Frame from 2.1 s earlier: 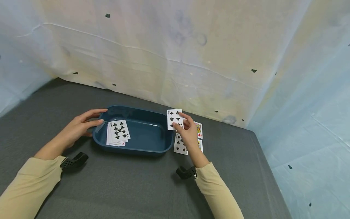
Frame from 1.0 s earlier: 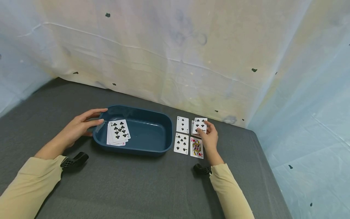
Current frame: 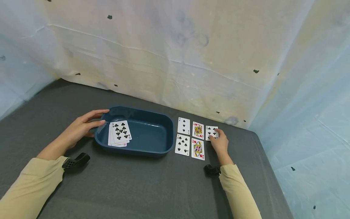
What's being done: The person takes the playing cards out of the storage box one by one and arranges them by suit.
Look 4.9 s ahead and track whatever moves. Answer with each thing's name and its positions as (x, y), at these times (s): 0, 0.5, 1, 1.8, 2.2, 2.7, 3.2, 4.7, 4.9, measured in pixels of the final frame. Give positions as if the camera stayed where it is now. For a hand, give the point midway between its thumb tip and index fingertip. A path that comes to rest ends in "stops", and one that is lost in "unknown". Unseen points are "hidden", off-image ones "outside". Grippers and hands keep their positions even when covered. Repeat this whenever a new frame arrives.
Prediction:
nine of clubs card: (121, 131) (121, 131) (121, 131) (121, 131) (121, 131) (121, 131) (120, 131) (135, 125) (142, 124)
right hand: (212, 133) (210, 133) (202, 121) (171, 111) (152, 113) (136, 120) (123, 127) (135, 124) (142, 123)

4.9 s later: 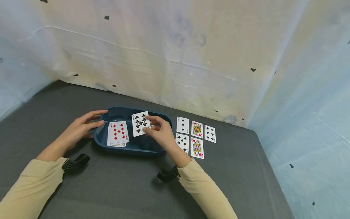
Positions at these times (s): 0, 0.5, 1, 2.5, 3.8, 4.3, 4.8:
nine of clubs card: (141, 123) (162, 125) (177, 128) (211, 149) (210, 152) stops
right hand: (141, 123) (162, 125) (177, 129) (212, 150) (203, 145) (186, 132) (167, 121)

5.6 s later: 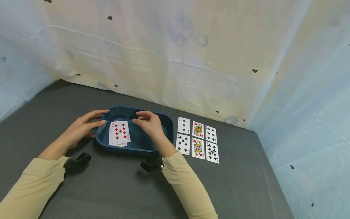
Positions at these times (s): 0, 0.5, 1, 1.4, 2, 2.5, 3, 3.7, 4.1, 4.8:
eight of diamonds card: (120, 131) (120, 131) (119, 130) (119, 128) (127, 129) (140, 128) (152, 128) (185, 128) (201, 130) (220, 135)
right hand: (132, 118) (120, 122) (115, 128) (118, 130) (129, 126) (139, 123) (150, 123) (184, 125) (200, 128) (220, 133)

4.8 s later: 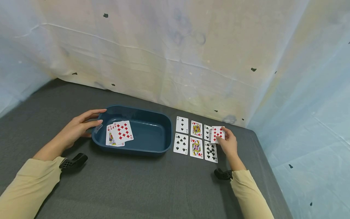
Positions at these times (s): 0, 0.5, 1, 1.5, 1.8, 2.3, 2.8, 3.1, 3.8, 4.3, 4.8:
eight of diamonds card: (218, 134) (225, 137) (223, 138) stops
right hand: (218, 133) (227, 135) (224, 139) (219, 134) (208, 129) (184, 119) (153, 118) (136, 123) (120, 129) (119, 131) (127, 133)

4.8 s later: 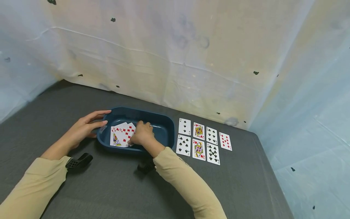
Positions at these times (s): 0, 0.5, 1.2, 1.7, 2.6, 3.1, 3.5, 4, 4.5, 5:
ten of diamonds card: (130, 134) (138, 135) (159, 130) (172, 133) (206, 142) (216, 148) (221, 152) (227, 156) stops
right hand: (130, 134) (140, 132) (161, 125) (176, 129) (209, 140) (219, 146) (224, 149) (229, 155) (228, 159) (226, 161)

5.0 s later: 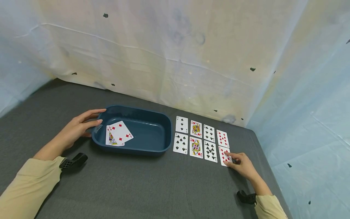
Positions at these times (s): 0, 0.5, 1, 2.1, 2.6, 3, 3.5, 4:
right hand: (223, 159) (219, 154) (202, 141) (158, 124) (138, 119) (125, 119) (119, 124) (117, 130)

